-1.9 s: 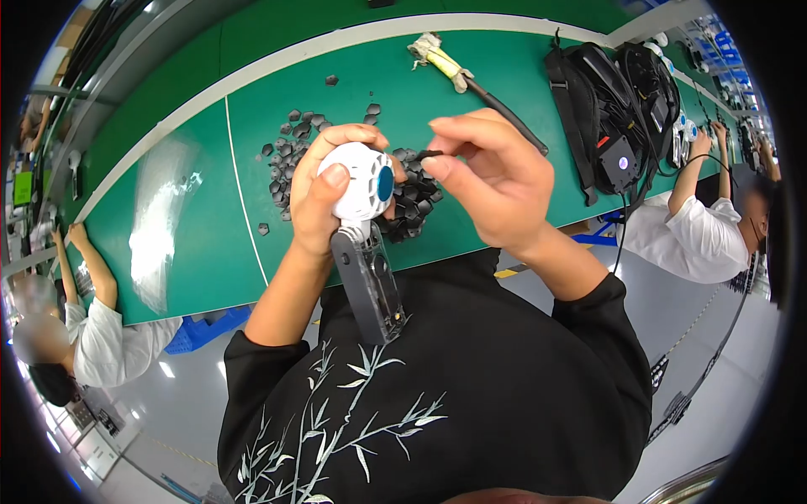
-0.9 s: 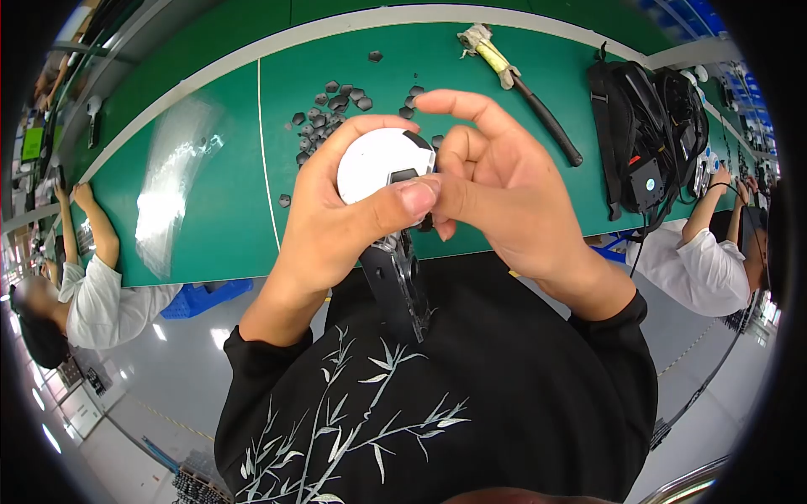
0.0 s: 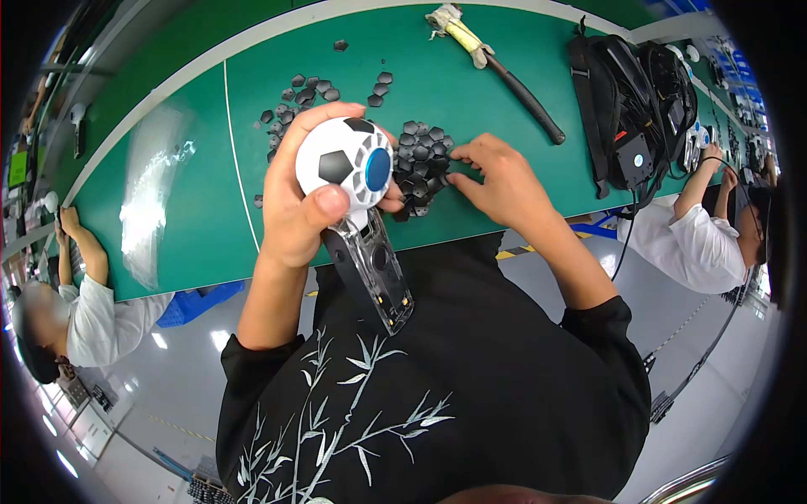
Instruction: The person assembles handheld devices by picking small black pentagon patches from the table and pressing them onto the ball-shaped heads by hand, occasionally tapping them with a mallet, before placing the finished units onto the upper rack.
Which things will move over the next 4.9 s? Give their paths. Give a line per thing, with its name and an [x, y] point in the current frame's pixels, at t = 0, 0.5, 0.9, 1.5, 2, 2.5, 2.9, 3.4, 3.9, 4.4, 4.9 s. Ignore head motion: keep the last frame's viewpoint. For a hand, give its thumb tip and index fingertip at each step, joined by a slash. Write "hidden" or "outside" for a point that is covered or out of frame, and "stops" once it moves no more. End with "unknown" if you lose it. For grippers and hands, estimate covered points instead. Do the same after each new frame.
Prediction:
soccer-ball handheld fan: [357, 214] [357, 210] [385, 205] [358, 212] [367, 237] [364, 218] [385, 193] [389, 193] [332, 204] [326, 225] [310, 260]
small black pentagon patch: hidden [446, 184] [442, 152] [417, 150] [389, 172] [384, 161] hidden hidden hidden hidden hidden
left hand: [349, 187]/[357, 106] [357, 163]/[357, 115] [367, 132]/[386, 107] [355, 132]/[391, 141] [368, 135]/[396, 158] [362, 125]/[397, 142] [391, 170]/[366, 95] [419, 218]/[385, 99] [257, 147]/[329, 96] [241, 198]/[320, 104] [224, 229]/[305, 127]
right hand: [462, 175]/[460, 160] [456, 189]/[450, 177] [455, 169]/[444, 147] [425, 160]/[406, 133] [407, 172]/[392, 161] [399, 168]/[383, 118] [381, 192]/[368, 107] [395, 213]/[365, 119] [450, 173]/[443, 151] [447, 177]/[444, 163] [448, 174]/[445, 160]

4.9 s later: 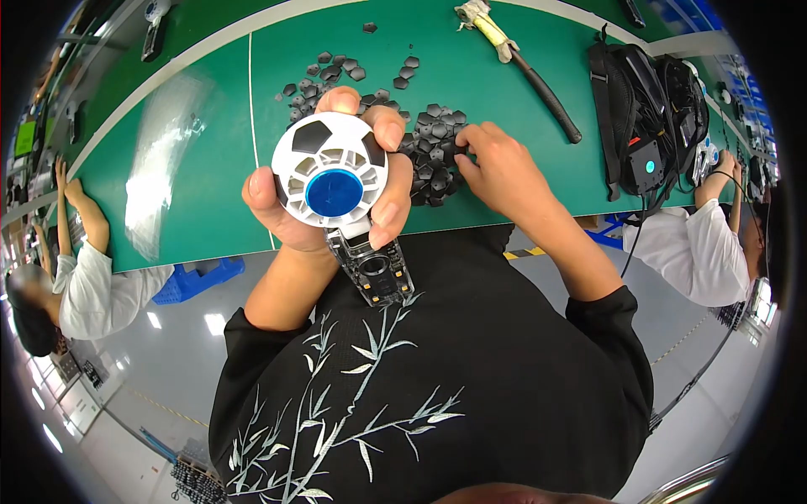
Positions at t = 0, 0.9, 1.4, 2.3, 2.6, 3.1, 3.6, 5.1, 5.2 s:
soccer-ball handheld fan: [344, 208] [396, 176] [349, 179] outside outside stops
soccer-ball handheld fan: [154, 28] [154, 28] [154, 28] [154, 28] outside outside [115, 158] [327, 14] [339, 20]
small black pentagon patch: [464, 150] [464, 110] [462, 104] hidden hidden hidden hidden hidden hidden
left hand: [248, 177]/[349, 81] [356, 100]/[406, 83] [330, 93]/[409, 93] outside outside outside [235, 47]/[269, 41] [372, 66]/[381, 40] [377, 68]/[383, 42]
right hand: [468, 160]/[466, 147] [478, 121]/[470, 108] [465, 111]/[450, 88] [475, 91]/[466, 79] [481, 87]/[470, 75] [472, 90]/[464, 81] [482, 79]/[473, 73] [384, 64]/[386, 47] [408, 67]/[409, 52]

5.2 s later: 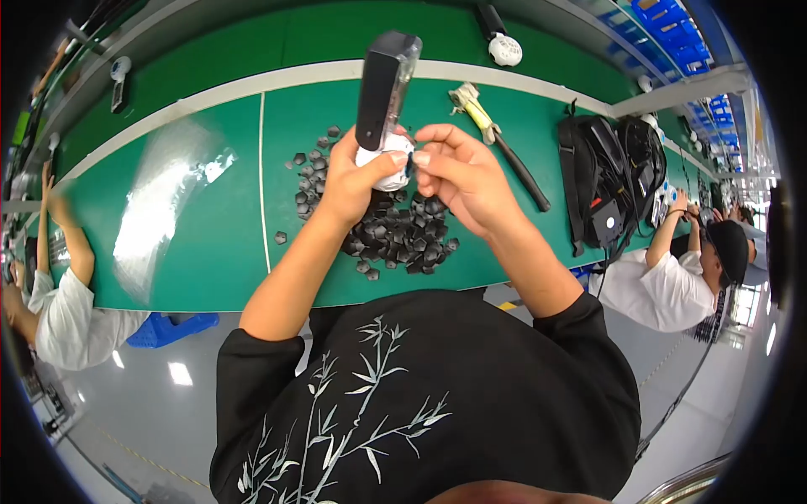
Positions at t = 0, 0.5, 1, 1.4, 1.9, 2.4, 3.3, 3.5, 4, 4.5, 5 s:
soccer-ball handheld fan: [385, 120] [391, 123] [401, 127] [403, 140] [407, 145] [403, 140] [477, 152] [484, 133] [461, 133] [464, 130] [467, 136]
small black pentagon patch: hidden hidden hidden hidden hidden [456, 208] [520, 167] [532, 156] [529, 120] [526, 120] hidden
left hand: [395, 156]/[398, 131] [404, 159]/[402, 134] [401, 150]/[399, 120] [407, 151]/[401, 112] [422, 171]/[404, 112] [428, 176]/[410, 108] [504, 140]/[493, 141] [507, 119]/[491, 119] [509, 102]/[518, 101] [536, 119]/[536, 97] [529, 154]/[550, 123]
right hand: [424, 161]/[423, 144] [458, 211]/[461, 200] [457, 177]/[451, 165] [433, 184]/[430, 166] [436, 185]/[437, 175] [464, 218]/[466, 212] [532, 163]/[529, 151] [534, 156]/[533, 149] [538, 118]/[535, 121] stops

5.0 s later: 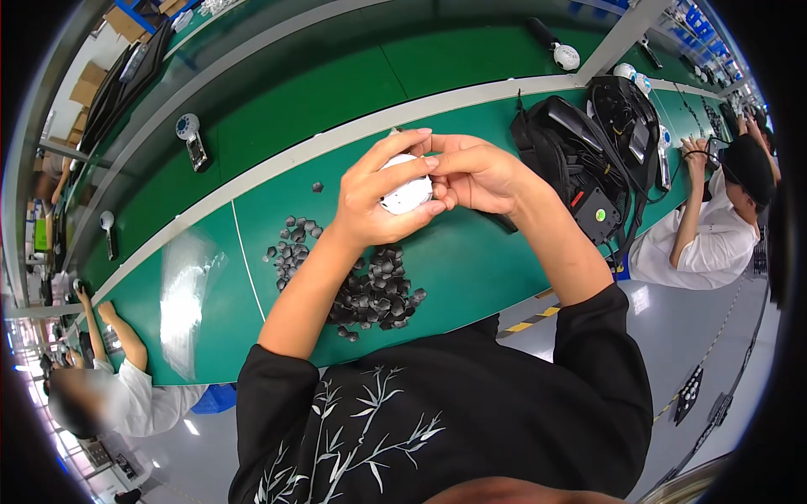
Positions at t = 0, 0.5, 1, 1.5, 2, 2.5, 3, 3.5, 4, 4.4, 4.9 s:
soccer-ball handheld fan: [405, 185] [415, 184] [411, 178] [414, 189] [360, 273] [264, 364] [302, 350] [335, 313] [341, 320] [336, 315] [340, 321]
small black pentagon patch: hidden hidden hidden hidden hidden hidden hidden hidden [358, 280] [345, 285] [336, 303]
left hand: [435, 200]/[436, 162] [438, 186]/[441, 164] [438, 182]/[439, 165] [435, 196]/[438, 187] [382, 314]/[328, 225] [277, 371]/[266, 304] [277, 321]/[288, 300] [321, 291]/[312, 268] [313, 274]/[340, 265] [309, 281]/[316, 259] [337, 307]/[318, 269]
right hand: [429, 162]/[422, 162] [446, 153]/[437, 154] [431, 133]/[413, 168] [423, 155]/[424, 199] [386, 210]/[381, 271] [379, 249]/[373, 249] [373, 269]/[366, 256] [367, 248]/[363, 247] [360, 286]/[349, 272] [350, 277]/[347, 272] [340, 305]/[343, 295]

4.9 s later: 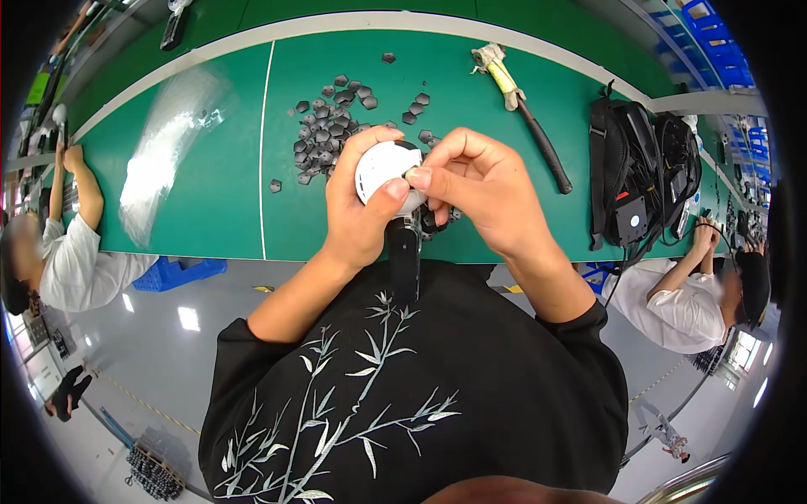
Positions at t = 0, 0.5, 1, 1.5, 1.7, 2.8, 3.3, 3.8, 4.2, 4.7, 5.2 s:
soccer-ball handheld fan: [396, 204] [399, 213] [395, 215] [369, 204] [370, 211] [394, 221] [398, 222] [400, 229] [407, 231] [426, 219] [392, 200]
small black pentagon patch: hidden hidden hidden hidden hidden [445, 173] [448, 170] [424, 189] [429, 191] hidden hidden
left hand: [403, 184]/[391, 132] [432, 221]/[419, 152] [411, 205]/[411, 147] [381, 157]/[394, 123] [363, 144]/[405, 132] [388, 146]/[421, 166] [397, 144]/[421, 168] [406, 151]/[429, 175] [410, 157]/[436, 177] [462, 245]/[446, 131] [402, 260]/[416, 118]
right hand: [417, 182]/[422, 172] [437, 213]/[439, 173] [486, 194]/[485, 182] [470, 221]/[466, 209] [474, 208]/[469, 195] [460, 190]/[451, 171] [446, 182]/[437, 159] [433, 202]/[426, 171] [431, 193]/[432, 136] [430, 217]/[437, 150] [513, 103]/[522, 73]

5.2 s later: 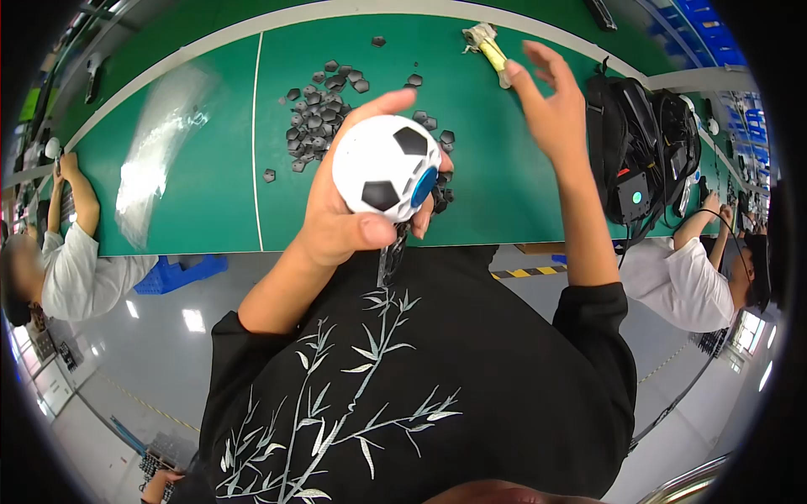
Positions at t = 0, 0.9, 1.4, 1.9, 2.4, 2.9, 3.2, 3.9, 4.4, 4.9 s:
soccer-ball handheld fan: [388, 183] [369, 255] [360, 187] [340, 176] [353, 170] [345, 190] [368, 152] outside stops
soccer-ball handheld fan: [213, 6] [213, 6] [213, 6] [213, 6] [213, 6] [213, 6] [213, 6] [213, 6] outside [395, 70]
tape-wrapped mallet with black handle: [503, 76] [511, 79] [534, 109] [653, 196] [487, 211] [523, 111] stops
left hand: [399, 235]/[407, 92] [375, 355]/[411, 180] [352, 260]/[346, 112] [309, 255]/[310, 88] [237, 272]/[312, 81] [196, 262]/[324, 91] [253, 92]/[349, 35] [318, 73]/[325, 79] [304, 74]/[303, 103] [316, 60]/[359, 69]
right hand: [507, 77]/[515, 49] [493, 88]/[508, 63] [532, 116]/[516, 110] [638, 211]/[600, 157] [515, 234]/[495, 188] [529, 121]/[528, 110] [416, 246]/[386, 194] [532, 12]/[539, 5] outside [432, 40]/outside

